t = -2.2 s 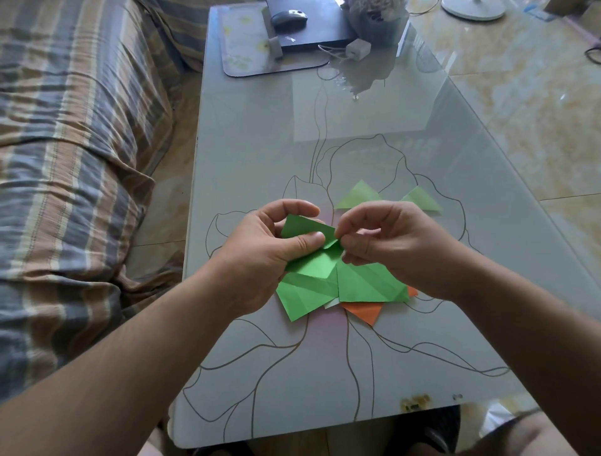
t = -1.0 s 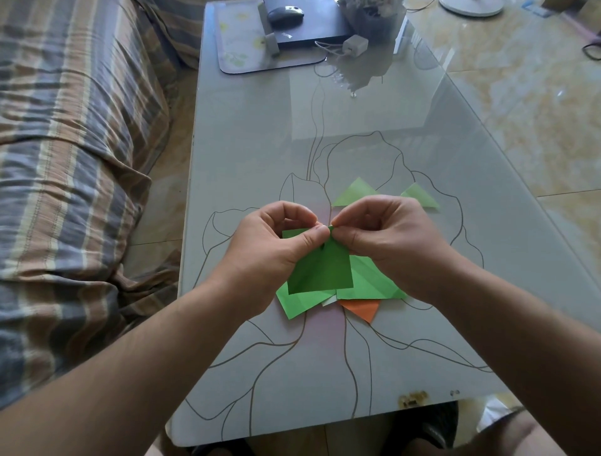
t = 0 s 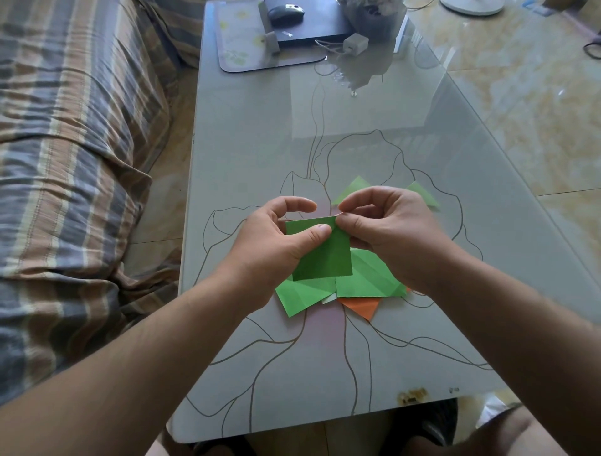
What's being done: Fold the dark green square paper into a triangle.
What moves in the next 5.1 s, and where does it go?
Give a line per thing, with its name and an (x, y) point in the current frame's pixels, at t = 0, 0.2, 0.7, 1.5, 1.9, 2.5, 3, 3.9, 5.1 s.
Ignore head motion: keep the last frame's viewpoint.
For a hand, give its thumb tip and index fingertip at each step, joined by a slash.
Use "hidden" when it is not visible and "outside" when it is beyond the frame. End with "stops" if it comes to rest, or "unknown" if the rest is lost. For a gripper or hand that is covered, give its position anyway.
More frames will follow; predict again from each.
dark green paper: (321, 250) (320, 249) (323, 256) (327, 252) (319, 253) (319, 255) (317, 253) (315, 247) (312, 241)
left hand: (327, 229)/(315, 207) (323, 228)/(315, 207) (322, 233)/(321, 221) (328, 241)/(317, 214) (324, 242)/(310, 211) (318, 245)/(311, 215) (321, 243)/(314, 211) (320, 238)/(309, 207) (327, 232)/(320, 213)
right hand: (336, 220)/(340, 212) (335, 219)/(337, 211) (335, 232)/(337, 218) (334, 231)/(337, 210) (326, 241)/(325, 234) (325, 242)/(327, 246) (327, 235)/(331, 241) (337, 227)/(343, 232) (337, 225)/(344, 230)

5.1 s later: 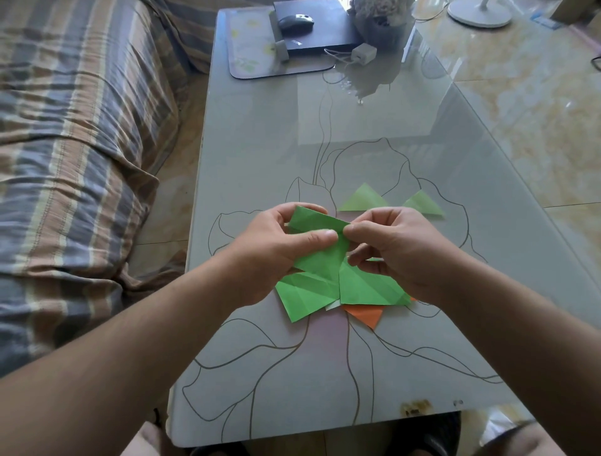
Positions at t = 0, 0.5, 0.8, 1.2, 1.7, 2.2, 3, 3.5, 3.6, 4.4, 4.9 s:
dark green paper: (317, 246) (317, 257) (312, 235) (313, 235) (324, 222) (332, 214) (330, 212) (330, 217) (329, 218) (327, 207) (330, 210)
left hand: (333, 238)/(326, 219) (334, 252)/(335, 240) (325, 247)/(333, 244) (304, 225)/(332, 239) (329, 239)/(332, 232) (321, 225)/(320, 197) (309, 213)/(314, 199) (330, 233)/(313, 199) (330, 233)/(314, 202) (325, 223)/(305, 199) (331, 225)/(310, 201)
right hand: (343, 231)/(350, 237) (346, 251)/(328, 242) (331, 253)/(333, 243) (337, 233)/(345, 232) (346, 223)/(356, 217) (352, 214)/(358, 210) (345, 221)/(347, 209) (340, 229)/(347, 212) (339, 228)/(345, 212) (329, 228)/(327, 231) (331, 233)/(331, 233)

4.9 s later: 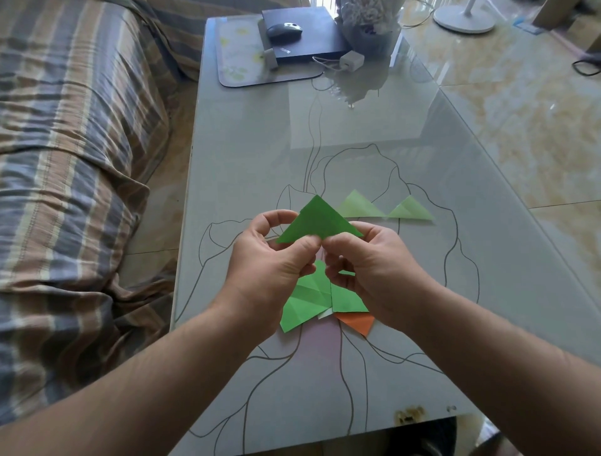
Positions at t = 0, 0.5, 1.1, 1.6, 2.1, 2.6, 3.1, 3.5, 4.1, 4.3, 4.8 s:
dark green paper: (318, 220) (311, 216) (305, 214) (303, 212) (301, 211) (305, 218) (303, 212) (308, 214) (308, 214) (309, 212) (312, 211)
left hand: (320, 235)/(299, 211) (313, 230)/(291, 207) (307, 228)/(287, 205) (306, 227)/(286, 204) (302, 225)/(282, 204) (306, 232)/(289, 208) (320, 240)/(318, 242) (314, 236)/(309, 238) (305, 231)/(299, 236) (306, 227)/(300, 234) (299, 224)/(293, 227)
right hand: (321, 242)/(321, 242) (322, 238)/(323, 240) (326, 232)/(342, 241) (332, 229)/(350, 236) (333, 227)/(344, 232) (332, 223)/(335, 231) (323, 233)/(328, 244) (324, 236)/(335, 247) (324, 237)/(336, 246) (328, 234)/(338, 243) (329, 232)/(340, 240)

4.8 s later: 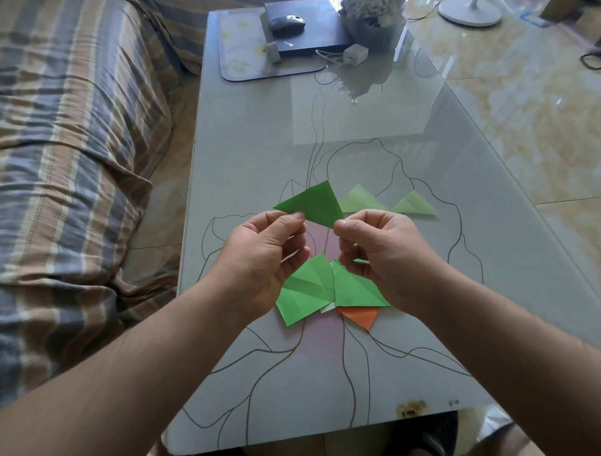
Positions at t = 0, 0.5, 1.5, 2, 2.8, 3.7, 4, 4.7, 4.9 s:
dark green paper: (316, 204) (316, 203) (320, 202) (319, 200) (308, 217) (319, 219) stops
left hand: (302, 217)/(296, 221) (292, 209)/(287, 211) (283, 204)/(284, 208) (259, 200)/(274, 214) (307, 230)/(304, 225) (322, 238)/(319, 235) (322, 240)/(318, 234) (324, 245)/(320, 229) (326, 247)/(317, 233)
right hand: (333, 226)/(344, 234) (333, 226)/(344, 234) (337, 225)/(348, 232) (336, 222)/(343, 233) (316, 247)/(328, 233) (342, 212)/(346, 204) (324, 236)/(337, 241) (327, 233)/(339, 243) (325, 241)/(332, 247)

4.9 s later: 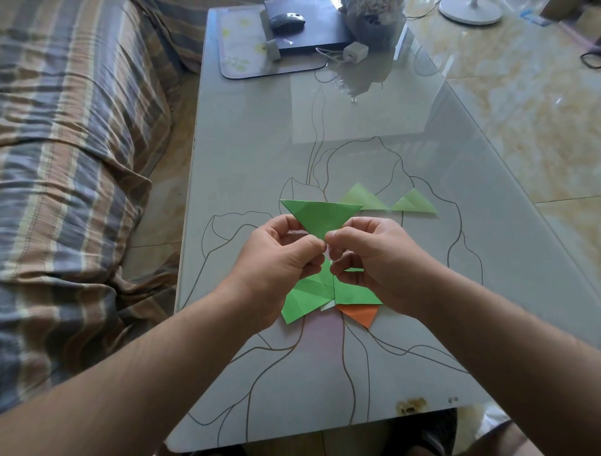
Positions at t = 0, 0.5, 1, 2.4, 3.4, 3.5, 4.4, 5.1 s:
dark green paper: (321, 215) (322, 213) (321, 211) (319, 213) (323, 254) (319, 245) (327, 262) (309, 243)
left hand: (327, 244)/(317, 230) (326, 245)/(324, 229) (321, 243)/(321, 225) (318, 242)/(318, 225) (306, 248)/(309, 256) (306, 231)/(308, 239) (319, 241)/(322, 245) (302, 227)/(304, 239)
right hand: (325, 238)/(332, 245) (325, 238)/(335, 244) (331, 226)/(342, 234) (350, 213)/(356, 218) (334, 251)/(351, 251) (334, 257)/(348, 254) (325, 240)/(329, 251) (332, 242)/(336, 249)

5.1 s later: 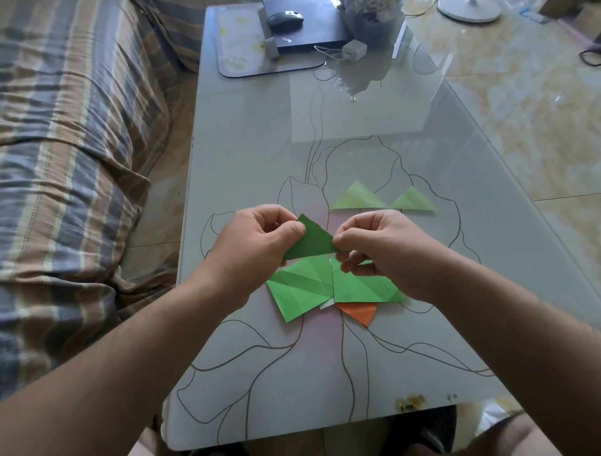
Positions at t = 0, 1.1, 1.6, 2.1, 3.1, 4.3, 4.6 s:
dark green paper: (308, 242) (331, 209) (327, 213) (319, 207) (328, 213) (330, 213) (334, 213)
left hand: (301, 225)/(303, 237) (324, 230)/(325, 221) (320, 238)/(321, 225) (309, 232)/(312, 217) (317, 232)/(318, 235) (285, 208)/(291, 215) (307, 216)/(312, 212)
right hand: (331, 241)/(335, 248) (319, 226)/(328, 237) (321, 238)/(332, 244) (349, 214)/(358, 216) (323, 226)/(324, 227) (326, 227)/(342, 235) (330, 227)/(338, 233)

